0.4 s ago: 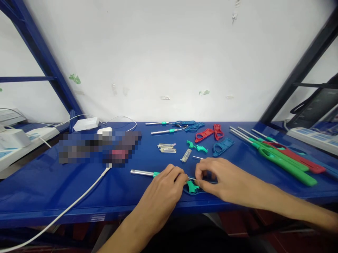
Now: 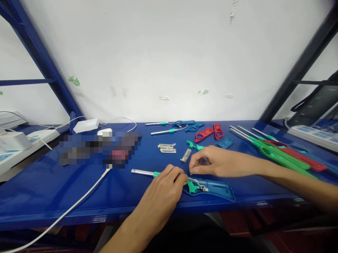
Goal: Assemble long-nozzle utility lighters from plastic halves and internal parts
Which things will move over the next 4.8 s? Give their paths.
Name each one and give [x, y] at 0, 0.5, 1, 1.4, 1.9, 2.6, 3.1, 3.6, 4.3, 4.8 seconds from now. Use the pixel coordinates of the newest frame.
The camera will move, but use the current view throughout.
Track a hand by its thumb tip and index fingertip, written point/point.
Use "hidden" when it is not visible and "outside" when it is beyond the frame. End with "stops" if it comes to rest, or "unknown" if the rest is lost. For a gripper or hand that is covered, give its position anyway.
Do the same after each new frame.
left hand: [178, 184]/[187, 185] [177, 185]/[188, 185] [178, 183]/[190, 182] [181, 178]/[187, 179] [180, 176]/[186, 182] [186, 179]/[194, 189] [180, 184]/[188, 186] [180, 179]/[189, 185] [183, 179]/[193, 179] [183, 178]/[195, 175]
right hand: [193, 172]/[194, 178] [204, 188]/[205, 188] [198, 185]/[203, 184] [198, 183]/[200, 184] [199, 186]/[203, 187] [197, 186]/[202, 186] [197, 185]/[204, 184] [197, 186]/[205, 185] [196, 180]/[203, 182] [198, 181]/[203, 179]

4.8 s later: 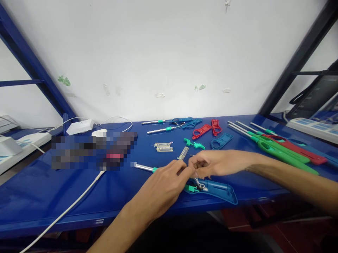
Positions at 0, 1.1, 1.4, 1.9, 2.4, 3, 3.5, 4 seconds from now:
green plastic trigger: [191, 189] [193, 189] [187, 185] [187, 181] [191, 181] [190, 182] [192, 183] [187, 181]
left hand: [180, 177]/[192, 174] [188, 188]/[193, 191] [181, 195]/[190, 192] [181, 191]/[190, 188] [184, 193]/[193, 188] [186, 186]/[190, 183] [187, 185]/[195, 181] [182, 184]/[192, 180]
right hand: [195, 180]/[199, 178] [202, 186]/[200, 185] [200, 186]/[199, 189] [200, 185]/[200, 189] [201, 185]/[200, 190] [201, 186]/[199, 190] [201, 187]/[198, 188] [197, 185]/[194, 185]

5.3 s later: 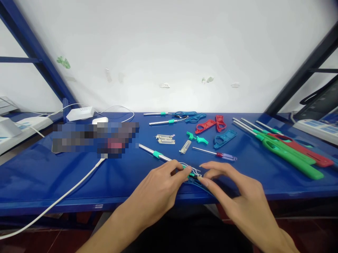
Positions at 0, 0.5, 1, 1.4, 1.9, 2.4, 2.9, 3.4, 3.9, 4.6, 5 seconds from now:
left hand: [180, 177]/[194, 171] [180, 177]/[194, 170] [177, 177]/[191, 175] [178, 176]/[191, 176] [184, 176]/[193, 173] [175, 178]/[191, 176] [174, 176]/[187, 180] [175, 178]/[190, 175] [183, 181]/[189, 178] stops
right hand: [203, 177]/[202, 167] [204, 179]/[200, 173] [203, 179]/[201, 174] [203, 179]/[200, 176] [201, 177]/[198, 175] [198, 176]/[195, 178] [199, 177]/[192, 179] [195, 178]/[198, 179] [203, 184]/[197, 183] [202, 189]/[195, 184] [207, 182]/[199, 179]

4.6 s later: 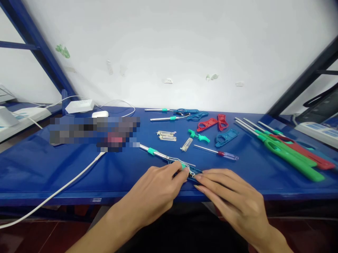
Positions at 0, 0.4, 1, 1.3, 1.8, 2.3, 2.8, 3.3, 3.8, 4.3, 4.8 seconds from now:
green plastic trigger: [184, 167] [185, 165] [186, 166] [186, 168] [186, 169] [186, 170] [187, 170] [187, 171] [188, 173] [187, 172] [186, 170]
left hand: [176, 176]/[187, 176] [179, 177]/[189, 175] [178, 174]/[188, 173] [174, 164]/[181, 161] [174, 167]/[181, 166] [174, 165]/[179, 166] [174, 165]/[179, 167] [174, 165]/[179, 167] [175, 166]/[180, 169] [175, 167]/[180, 168] [173, 166]/[180, 162]
right hand: [202, 186]/[196, 181] [207, 180]/[200, 176] [209, 180]/[200, 177] [209, 179]/[202, 176] [207, 179]/[203, 172] [196, 164]/[190, 164] [206, 165]/[189, 166] [203, 164]/[189, 166] [201, 170]/[192, 170] [212, 161]/[203, 157] [186, 149]/[182, 147]

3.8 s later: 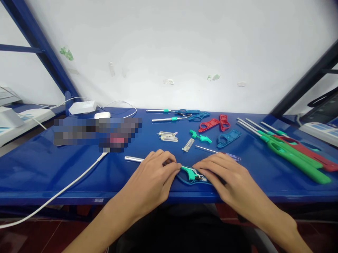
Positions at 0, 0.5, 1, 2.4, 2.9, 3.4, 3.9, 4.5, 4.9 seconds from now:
clear lighter fuel tank: [189, 145] [189, 145] [187, 145] [200, 124] [200, 126] [199, 135] [203, 136] [198, 137] [197, 140]
left hand: [176, 167]/[182, 170] [177, 168]/[182, 169] [175, 167]/[181, 163] unknown
right hand: [203, 171]/[194, 171] [214, 162]/[205, 158] [188, 150]/[184, 148] [198, 125]/[194, 126] [194, 131]/[189, 126] [190, 138]/[189, 133] [194, 137]/[193, 134] [194, 138]/[189, 138] [193, 141]/[187, 139]

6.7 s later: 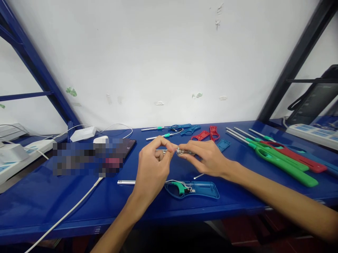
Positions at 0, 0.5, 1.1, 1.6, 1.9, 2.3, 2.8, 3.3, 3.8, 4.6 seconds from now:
open blue lighter half with metal nozzle: [180, 188] [180, 188] [180, 188] [180, 188] [180, 188] [180, 188] [184, 189] [188, 188] [186, 186] [185, 186]
green plastic trigger: [180, 187] [180, 187] [180, 187] [180, 187] [180, 187] [180, 187] [183, 189] [185, 187] [187, 185] [185, 186]
clear lighter fuel tank: [186, 152] [186, 150] [186, 152] [186, 152] [187, 147] [219, 178] [214, 185] [214, 185] [208, 178] [205, 178]
left hand: [177, 146]/[170, 154] [176, 149]/[174, 145] [176, 153]/[176, 156] [175, 153]/[175, 156] [177, 157]/[178, 157] [181, 171]/[184, 177] [185, 178]/[189, 185] [183, 177]/[185, 186] [183, 175]/[186, 180] [186, 176]/[190, 179]
right hand: [182, 156]/[177, 151] [182, 153]/[179, 149] [182, 155]/[177, 151] [182, 155]/[177, 151] [185, 150]/[180, 145] [212, 178]/[205, 176] [208, 184]/[200, 185] [209, 184]/[200, 183] [202, 178]/[195, 174] [200, 179]/[193, 177]

